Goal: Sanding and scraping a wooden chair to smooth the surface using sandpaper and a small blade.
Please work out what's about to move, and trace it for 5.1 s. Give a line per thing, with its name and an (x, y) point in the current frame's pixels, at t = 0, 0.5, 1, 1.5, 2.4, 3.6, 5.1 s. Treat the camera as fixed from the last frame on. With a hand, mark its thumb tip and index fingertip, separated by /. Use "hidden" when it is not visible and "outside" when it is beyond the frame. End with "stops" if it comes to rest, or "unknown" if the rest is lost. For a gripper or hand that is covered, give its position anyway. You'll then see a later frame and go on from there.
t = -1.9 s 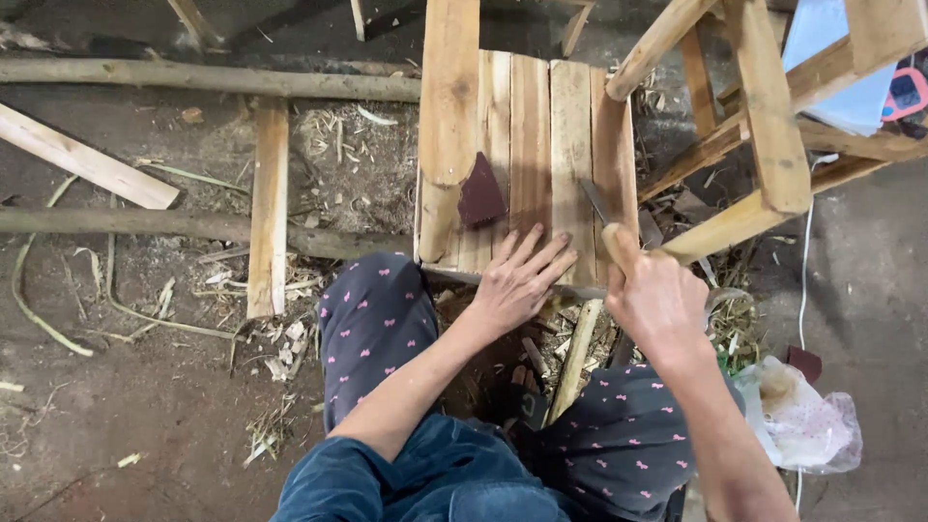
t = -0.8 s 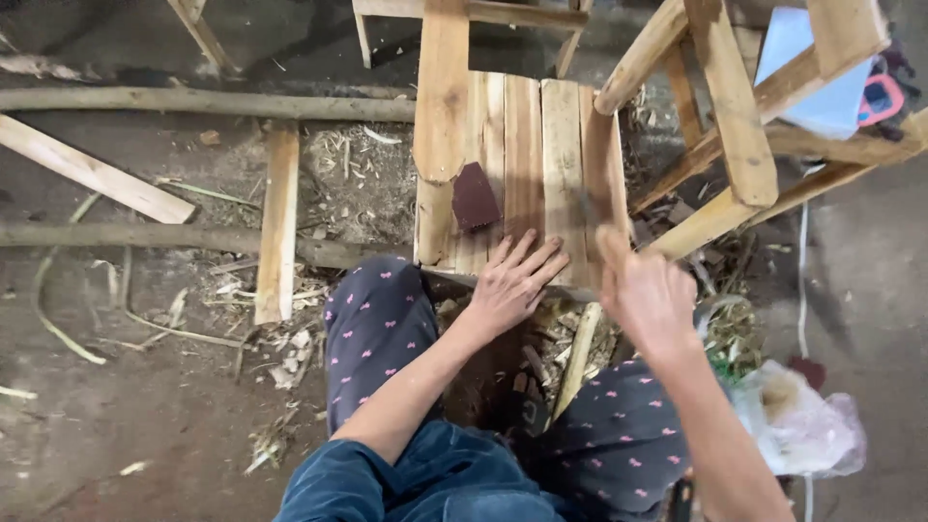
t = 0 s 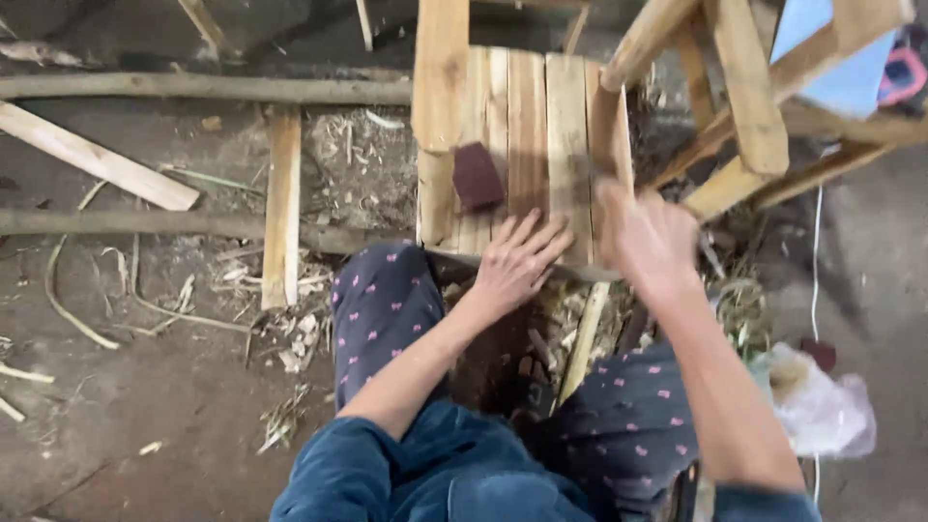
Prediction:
chisel with wooden handle: (608, 196) (601, 234) (598, 211) (610, 224) (612, 236) (584, 253) (574, 258)
hand saw with dark blade: hidden hidden hidden hidden hidden (645, 339) (683, 375)
left hand: (553, 267)/(570, 238) (553, 278)/(566, 245) (553, 275)/(568, 241) (553, 268)/(571, 238) (547, 279)/(569, 243) (609, 265)/(598, 238) (601, 267)/(589, 242)
right hand: (617, 228)/(616, 223) (609, 263)/(595, 236) (600, 244)/(598, 212) (613, 253)/(612, 225) (616, 260)/(627, 253) (653, 436)/(659, 429) (583, 429)/(593, 419)

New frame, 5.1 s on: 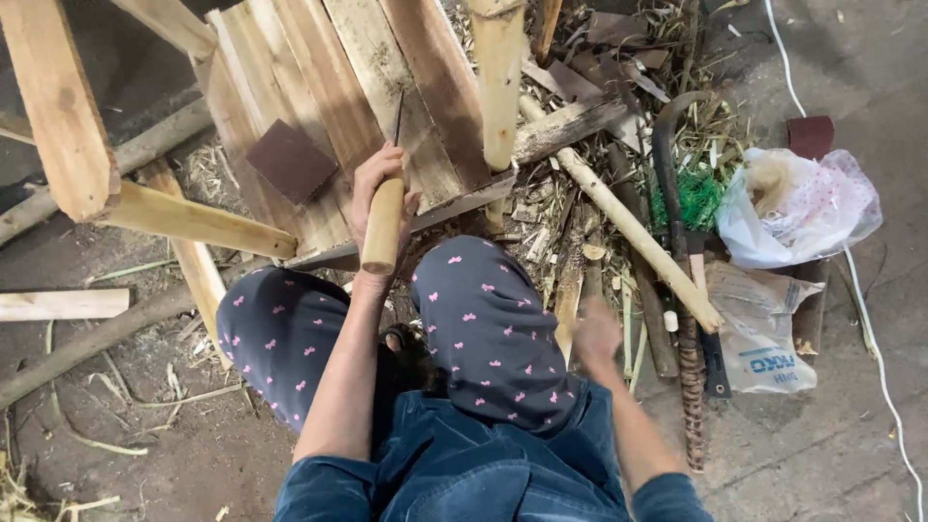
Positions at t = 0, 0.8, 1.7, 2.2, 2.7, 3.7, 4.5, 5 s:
chisel with wooden handle: (389, 191) (423, 199) (459, 179) (450, 163) (447, 169) (443, 165) (447, 164) (449, 151)
short thick wooden club: hidden (611, 312) (569, 295) (523, 276) (564, 355) (497, 243) (577, 343) (550, 243)
left hand: (424, 187)/(400, 165) (445, 198)/(440, 178) (483, 174)/(473, 166) (472, 168)/(469, 152) (474, 166)/(472, 161) (461, 163)/(455, 163) (470, 160)/(463, 161) (467, 155)/(462, 150)
right hand: (578, 323)/(585, 309) (612, 335)/(607, 328) unknown

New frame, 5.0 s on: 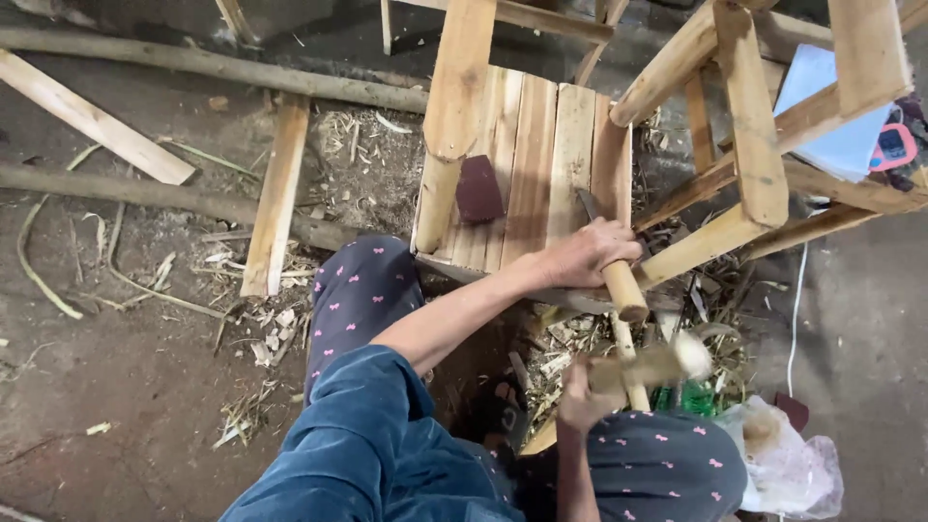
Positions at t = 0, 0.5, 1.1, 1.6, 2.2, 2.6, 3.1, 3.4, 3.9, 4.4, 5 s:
chisel with wooden handle: (612, 261) (607, 271) (611, 264) (613, 270) (612, 263) (610, 265) (602, 284) (604, 270) (601, 286) (598, 272) (600, 287)
short thick wooden club: (641, 368) (624, 374) (611, 369) (618, 373) (602, 335) (646, 434) (625, 386) (655, 427) (646, 407) (604, 347) (665, 394)
left hand: (621, 271)/(627, 267) (626, 277)/(626, 272) (626, 277)/(629, 269) (630, 279)/(630, 272) (623, 274)/(627, 266) (623, 272)/(624, 272) (625, 289)/(619, 284) (618, 277)/(624, 279) (622, 296)/(616, 295) (610, 282)/(611, 278) (622, 294)/(612, 291)
right hand: (573, 362)/(588, 355) (574, 366)/(573, 368) (565, 370)/(572, 363) (569, 368)/(570, 375) (566, 351)/(577, 343) (600, 389)/(600, 366) (565, 376)/(575, 369) (583, 372)/(581, 376) (591, 365)/(609, 367) (566, 363)/(571, 363) (590, 356)/(605, 351)

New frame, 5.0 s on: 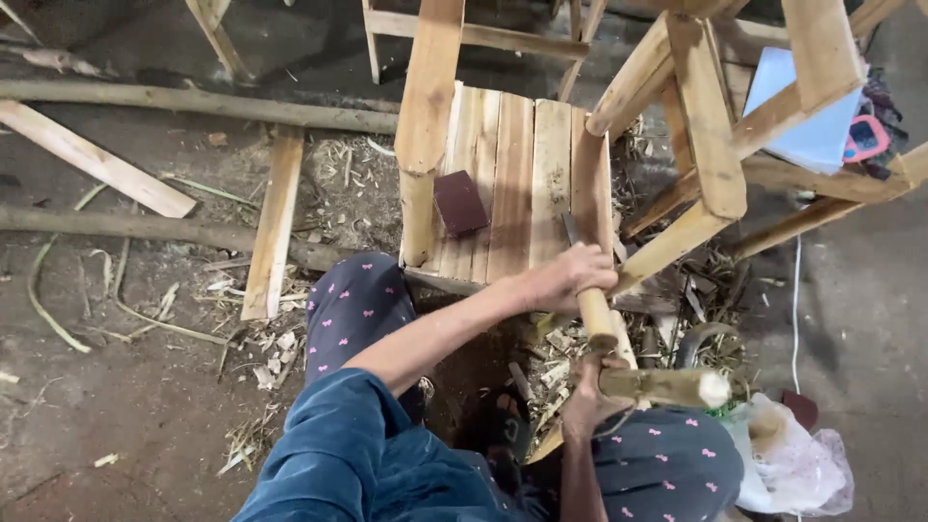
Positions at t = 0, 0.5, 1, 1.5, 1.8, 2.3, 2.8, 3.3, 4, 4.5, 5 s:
chisel with wooden handle: (589, 286) (581, 278) (593, 262) (536, 264) (525, 255) stops
short thick wooden club: (660, 387) (627, 402) (583, 330) (655, 360) (647, 359) (641, 357) (583, 308) (574, 298) (590, 308) (727, 430) hidden
left hand: (609, 290)/(599, 288) (597, 288)/(600, 288) (606, 288)/(611, 273) (529, 323)/(554, 263) (546, 240)/(548, 221) (547, 206)/(552, 196) (547, 199)/(551, 194) (551, 191)/(550, 186) (537, 173)/(541, 176) (545, 157)/(544, 161) (548, 156)/(549, 161)
right hand: (584, 354)/(598, 348) (568, 379)/(575, 379) (549, 354)/(563, 351) (595, 359)/(596, 373) (590, 359)/(591, 368) (585, 351)/(583, 365) (556, 335)/(557, 345) (550, 331)/(564, 337) (586, 348)/(612, 318) (733, 452)/(752, 448) (735, 391)/(723, 400)

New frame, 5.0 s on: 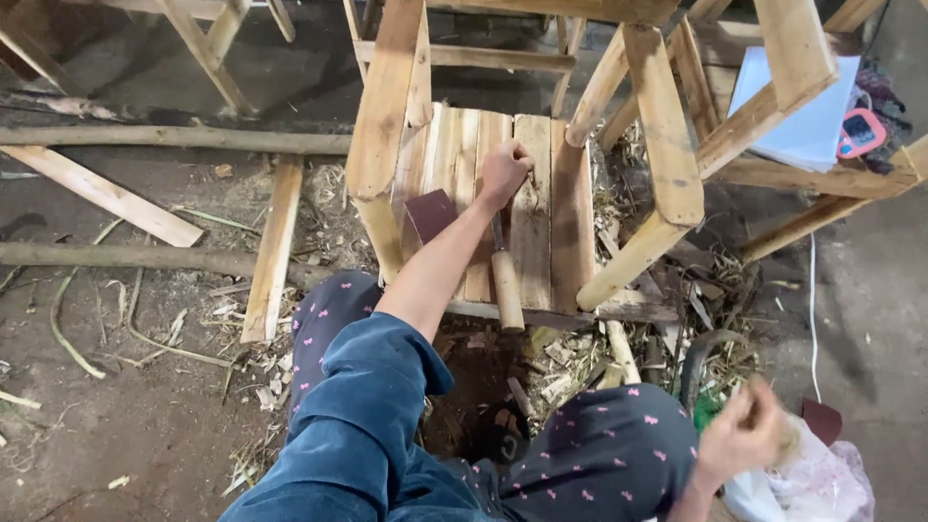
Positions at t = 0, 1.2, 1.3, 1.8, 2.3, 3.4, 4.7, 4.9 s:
left hand: (527, 161)/(528, 165) (534, 194)/(539, 178) (538, 210)/(539, 192) (537, 194)/(540, 195) (524, 112)/(524, 111) (291, 238)/(267, 211) (536, 173)/(538, 175) (529, 92)/(537, 70)
right hand: (730, 390)/(717, 400) (530, 269)/(527, 242) (529, 269)/(527, 243) (527, 269)/(525, 252) (529, 265)/(525, 237) (532, 267)/(529, 241) (527, 266)/(525, 239) (531, 270)/(525, 232)

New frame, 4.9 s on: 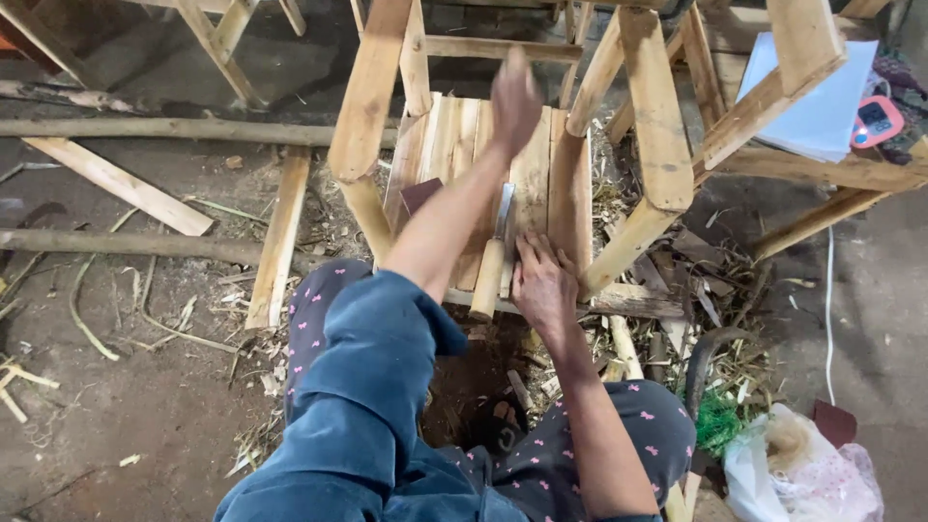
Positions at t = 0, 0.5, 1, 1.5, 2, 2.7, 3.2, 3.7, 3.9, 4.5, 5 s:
chisel with wooden handle: (493, 254) (493, 254) (493, 254) (495, 279) (525, 277) (561, 290) (554, 258) (557, 264) (554, 256) (570, 262) (565, 244)
left hand: (528, 90)/(536, 66) (446, 242)/(451, 229) (533, 198)/(536, 197) (549, 194)/(552, 194) (527, 165)/(525, 168) (535, 309)/(531, 261) (541, 302)/(534, 264) stops
right hand: (529, 271)/(522, 232) (525, 269)/(523, 240) (498, 283)/(510, 262) (489, 295)/(518, 258) (521, 301)/(539, 266) (570, 314)/(582, 281) (556, 280)/(561, 259) (558, 283)/(566, 265) (551, 278)/(558, 269) (576, 285)/(587, 284) (564, 269)/(573, 266)

